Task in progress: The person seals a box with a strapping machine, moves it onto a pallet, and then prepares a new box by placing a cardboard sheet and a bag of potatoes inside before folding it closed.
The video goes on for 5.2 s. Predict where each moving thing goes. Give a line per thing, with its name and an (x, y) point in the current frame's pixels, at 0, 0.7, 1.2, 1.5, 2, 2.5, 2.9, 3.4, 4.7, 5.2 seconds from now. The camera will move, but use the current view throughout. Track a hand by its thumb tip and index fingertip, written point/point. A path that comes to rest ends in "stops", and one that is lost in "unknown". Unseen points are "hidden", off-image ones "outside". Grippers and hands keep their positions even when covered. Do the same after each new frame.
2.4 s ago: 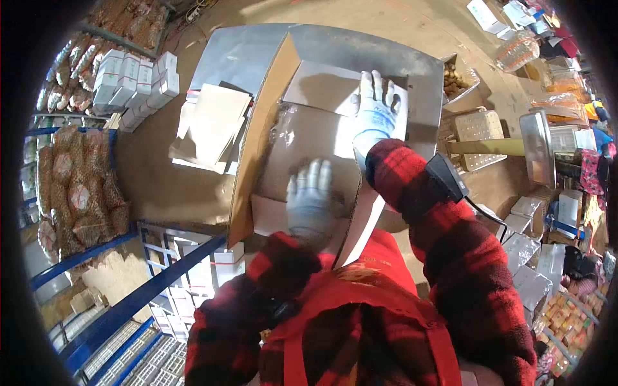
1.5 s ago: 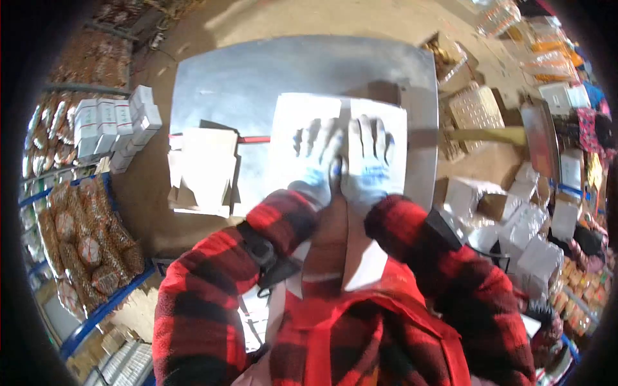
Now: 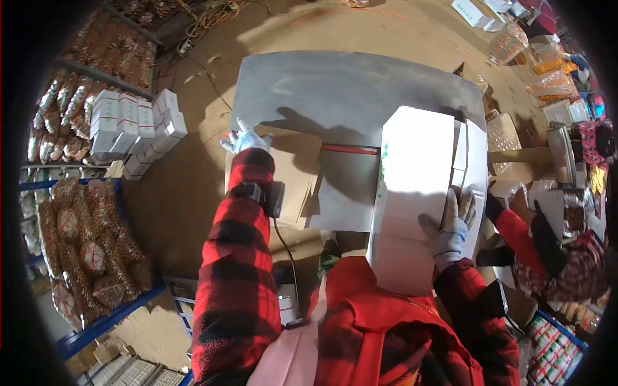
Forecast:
white cardboard box: (427, 193) (422, 183) (444, 205) (451, 177) (463, 205) (479, 197) (479, 200) (489, 195) stops
red plastic strap: (348, 150) (307, 143) outside (529, 137) (479, 157) (448, 160) (436, 156) (474, 188) (454, 185) (468, 168)
left hand: (269, 138)/(242, 122) (231, 124)/(231, 125) (489, 18)/(488, 19) (537, 168)/(540, 165) (458, 120)/(459, 101) (487, 148)/(488, 127) stops
right hand: (424, 220)/(453, 190) (427, 215)/(453, 185) (428, 215)/(458, 191) (482, 195)/(485, 185) (496, 160)/(489, 161) (483, 173)/(481, 173) (520, 225)/(517, 229) (522, 177)/(518, 175) (487, 169)/(485, 167) (479, 167)/(478, 166)

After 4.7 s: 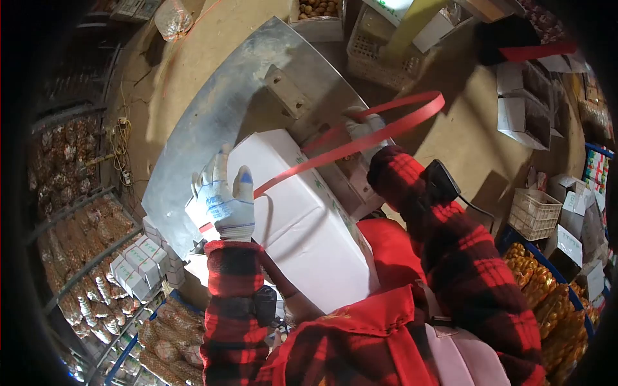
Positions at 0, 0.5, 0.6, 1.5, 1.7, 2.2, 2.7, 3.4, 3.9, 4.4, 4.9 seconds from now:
white cardboard box: (293, 224) (294, 223) (294, 222) (295, 242) (289, 266) (274, 278) (283, 241) (242, 184) (185, 211) (174, 213) (155, 202)
red plastic strap: (338, 153) (328, 130) (319, 117) (270, 152) (268, 156) (236, 175) (238, 165) (183, 115) (179, 112) (170, 132) (173, 119)
red plastic strap: hidden hidden hidden hidden hidden hidden (208, 242) (208, 242) (208, 242) (231, 220) (82, 269)
left hand: (243, 171)/(225, 146) (244, 169)/(226, 145) (244, 169)/(227, 146) (241, 175)/(221, 155) (249, 194)/(225, 175) (274, 301)/(252, 291) (266, 291)/(272, 281) (227, 249)/(246, 235) (202, 245)/(192, 237) (179, 256)/(185, 257) (119, 333)/(110, 321)
right hand: (344, 117)/(343, 112) (318, 138)/(320, 133) (323, 131)/(325, 127) (382, 233)/(381, 208) (369, 309)/(355, 290) (342, 296)/(321, 291) (345, 312)/(356, 276) (319, 239)/(296, 222) (209, 266)/(193, 238) (212, 249)/(189, 238) (211, 258)/(198, 239)

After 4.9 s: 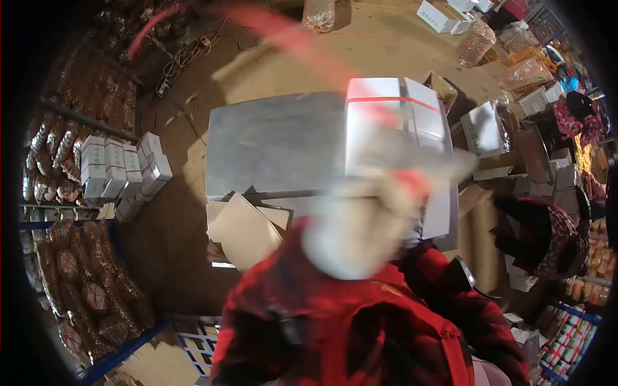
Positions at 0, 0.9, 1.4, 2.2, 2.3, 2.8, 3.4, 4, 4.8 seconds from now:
white cardboard box: (401, 130) (412, 165) (431, 157) (448, 166) (448, 166) (449, 158) (451, 162) (450, 159) (442, 155)
red plastic strap: (304, 46) (409, 212) (423, 214) (420, 209) (429, 210) (427, 219) (361, 224) (417, 228) (401, 222)
left hand: (390, 165)/(405, 139) (365, 192)/(354, 176) (440, 190)/(444, 169) (441, 190)/(447, 170) (441, 190)/(447, 170) (447, 186)/(446, 168) stops
right hand: (397, 206)/(404, 184) (440, 201)/(429, 210) (470, 206)/(466, 208) (504, 216)/(498, 214) (483, 205)/(479, 204) (462, 211)/(454, 206) (498, 247)/(495, 248) (444, 189)/(443, 186) (431, 187)/(432, 185)

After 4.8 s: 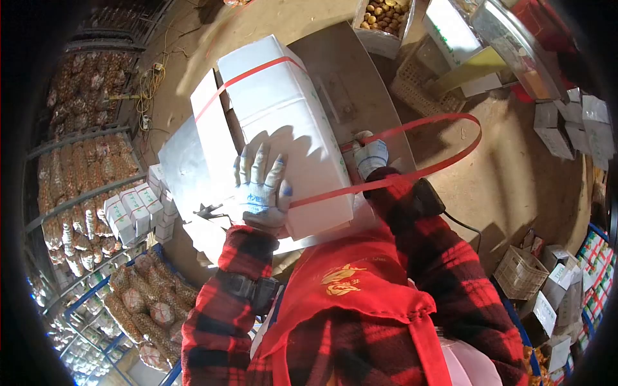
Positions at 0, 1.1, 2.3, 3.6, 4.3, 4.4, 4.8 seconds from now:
white cardboard box: (270, 140) (233, 184) (256, 175) (313, 367) (252, 380) (233, 371) (176, 339)
red plastic strap: (230, 83) (227, 83) (225, 75) (289, 314) (249, 334) (230, 321) (173, 285)
red plastic strap: (333, 194) (252, 218) (261, 190) (321, 374) (252, 381) (234, 373) (177, 340)
left hand: (288, 180)/(283, 154) (220, 255)/(248, 240) (245, 234)/(245, 219) (325, 381)/(327, 378) outside (248, 385)/(251, 383) (182, 358)/(189, 357)
right hand: (355, 143)/(358, 139) (298, 182)/(296, 157) (224, 83)/(211, 79) (298, 349)/(295, 344) (256, 382)/(253, 373) (238, 371)/(235, 363) (176, 336)/(177, 329)

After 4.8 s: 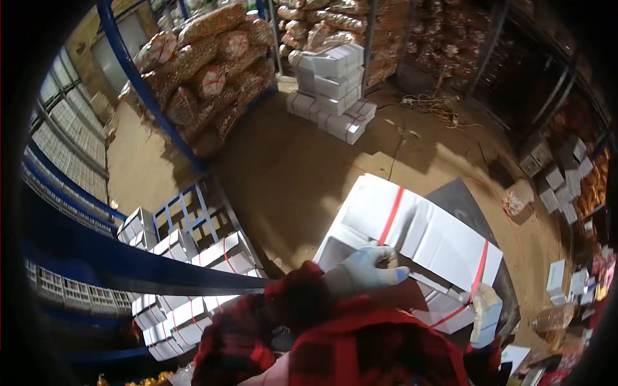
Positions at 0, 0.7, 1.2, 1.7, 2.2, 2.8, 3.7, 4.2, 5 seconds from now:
white cardboard box: (413, 249) (344, 149) (243, 121) (181, 121) (148, 157) (146, 181) (196, 221) (210, 232) (212, 230)
red plastic strap: (480, 272) (373, 140) (253, 89) (182, 96) (147, 143) (136, 175) (183, 228) (194, 249) (193, 246)
red plastic strap: (385, 232) (351, 145) (243, 129) (183, 144) (161, 177) (164, 186) (215, 213) (218, 228) (219, 230)
left hand: (407, 272)/(389, 276) (325, 134)/(318, 142) (227, 112)/(224, 122) (174, 120)/(176, 123) (158, 158)/(160, 157) (149, 173)/(151, 171) (200, 210)/(202, 209) (209, 222)/(210, 223) (210, 223)/(210, 224)
right hand: (476, 293)/(471, 289) (402, 176)/(403, 179) (287, 98)/(288, 100) (199, 95)/(199, 96) (149, 135)/(150, 138) (141, 168)/(142, 172) (183, 222)/(183, 225) (193, 241)/(191, 245) (193, 237)/(191, 240)

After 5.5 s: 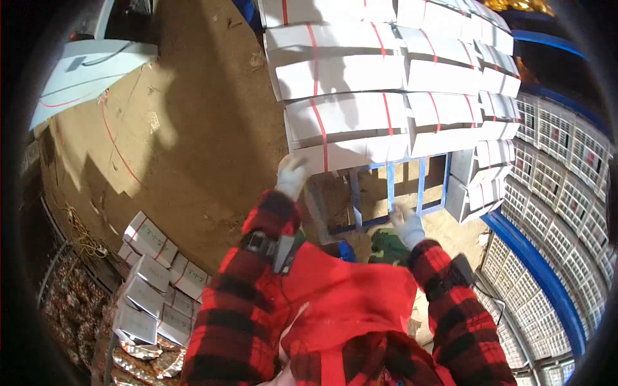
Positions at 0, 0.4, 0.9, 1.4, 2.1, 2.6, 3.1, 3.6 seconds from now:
left hand: (304, 166)/(305, 159) (195, 239)/(200, 232) (221, 202)/(224, 191) (184, 274)/(185, 267) (81, 210)/(86, 206) unknown
right hand: (393, 215)/(395, 207) (430, 279)/(433, 269) (387, 320)/(385, 315) (377, 298)/(379, 292) (174, 164)/(181, 149) unknown

